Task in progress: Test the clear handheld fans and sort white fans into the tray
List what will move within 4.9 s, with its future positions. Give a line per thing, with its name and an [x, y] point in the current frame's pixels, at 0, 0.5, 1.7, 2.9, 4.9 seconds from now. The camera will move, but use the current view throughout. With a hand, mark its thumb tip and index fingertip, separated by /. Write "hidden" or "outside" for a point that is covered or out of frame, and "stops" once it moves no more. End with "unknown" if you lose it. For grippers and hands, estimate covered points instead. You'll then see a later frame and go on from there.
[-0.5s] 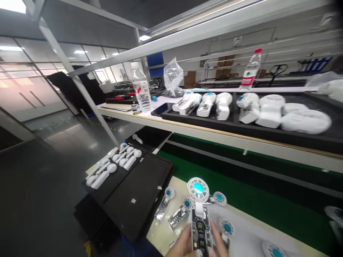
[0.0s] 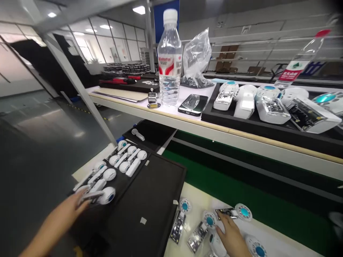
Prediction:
white fan with clear handle: [99, 196] [108, 174] [110, 192] stops
white fan with clear handle: [181, 219] [181, 219] [192, 220] [149, 208] [122, 183]
white fan with clear handle: hidden hidden [271, 196] [271, 196] [233, 185]
left hand: [91, 197]/[90, 190] [124, 174]/[122, 173] [174, 215]/[191, 211] [138, 212]/[139, 195] [128, 179]/[117, 180]
right hand: [218, 224]/[217, 212] [185, 210]/[186, 195] [206, 179]/[198, 178] [173, 217]/[180, 189] [230, 191]/[233, 193]

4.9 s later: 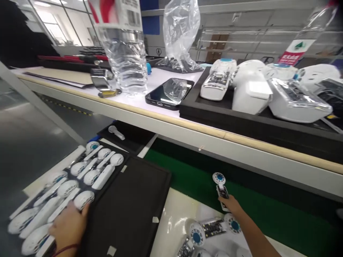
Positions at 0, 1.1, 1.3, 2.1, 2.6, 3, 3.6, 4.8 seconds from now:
white fan with clear handle: [76, 208] [66, 224] stops
white fan with clear handle: [221, 190] outside outside hidden hidden hidden hidden [29, 231]
white fan with clear handle: [221, 226] [242, 231] outside outside hidden hidden outside [154, 226]
left hand: [86, 200]/[72, 202] [187, 252]/[194, 242] outside/[195, 243] outside outside outside outside/[179, 217] [72, 211]/[88, 173]
right hand: [218, 196]/[220, 198] [247, 221]/[247, 202] outside/[265, 240] unknown

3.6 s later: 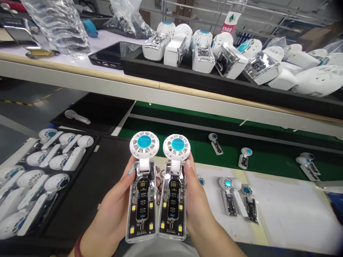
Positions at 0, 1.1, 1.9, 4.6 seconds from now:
white fan with clear handle: [143, 186] hidden hidden [88, 151]
white fan with clear handle: [174, 187] [124, 169] [119, 174] [97, 158]
left hand: [138, 169]/[139, 152] [37, 160]/[45, 139] unknown
right hand: [187, 157]/[187, 150] [126, 156]/[134, 151] [124, 167]/[129, 155] unknown

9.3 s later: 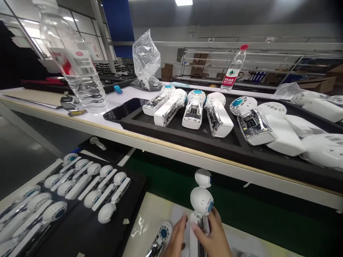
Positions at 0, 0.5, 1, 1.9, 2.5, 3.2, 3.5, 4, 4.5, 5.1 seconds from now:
white fan with clear handle: [203, 180] outside outside outside outside [123, 207] [127, 197] [124, 199] stops
white fan with clear handle: [199, 220] [205, 255] outside outside hidden outside outside outside outside [54, 236]
left hand: [194, 245]/[184, 216] outside [139, 241]/[148, 249] outside outside/[142, 256] [122, 216]/[124, 202] [130, 201]/[130, 192] [118, 216]/[118, 203] outside/[125, 237] [44, 255]/[50, 234]

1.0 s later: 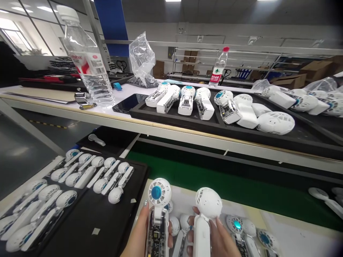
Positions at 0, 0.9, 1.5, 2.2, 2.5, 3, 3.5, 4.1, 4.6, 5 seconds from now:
white fan with clear handle: [158, 216] [144, 218] [145, 211] [130, 188] [132, 181] stops
white fan with clear handle: [205, 221] [184, 224] [174, 215] [156, 212] [152, 211] [146, 214] [141, 217] [71, 217] [65, 220] [65, 220]
white fan with clear handle: [163, 217] [163, 217] [163, 217] [163, 217] [163, 217] [163, 217] [162, 218] [160, 219] [138, 235] [134, 226]
white fan with clear handle: hidden hidden hidden hidden hidden hidden hidden [158, 246] [158, 246] [159, 234]
left hand: [151, 199]/[158, 203] [147, 210]/[159, 217] [141, 200]/[157, 197] [131, 195]/[131, 184] [135, 185]/[134, 178] [126, 197]/[125, 187] [135, 230]/[135, 209] [63, 233]/[65, 218] [133, 224]/[142, 218] [129, 199]/[141, 210]
right hand: [219, 214]/[195, 213] [178, 233]/[186, 208] [191, 196]/[163, 202] unknown

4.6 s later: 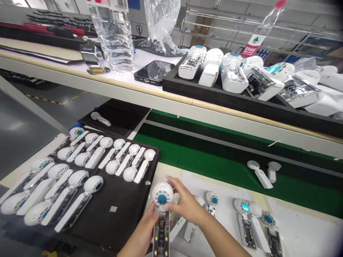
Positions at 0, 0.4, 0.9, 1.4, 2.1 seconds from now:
white fan with clear handle: [162, 218] [159, 210] [162, 201] [164, 203] [149, 212]
white fan with clear handle: [178, 226] [178, 216] [178, 204] [186, 207] [190, 236]
left hand: [159, 209]/[163, 202] [153, 185]/[165, 195] [153, 176]/[170, 176] [156, 178]/[170, 176] [152, 199]/[166, 197]

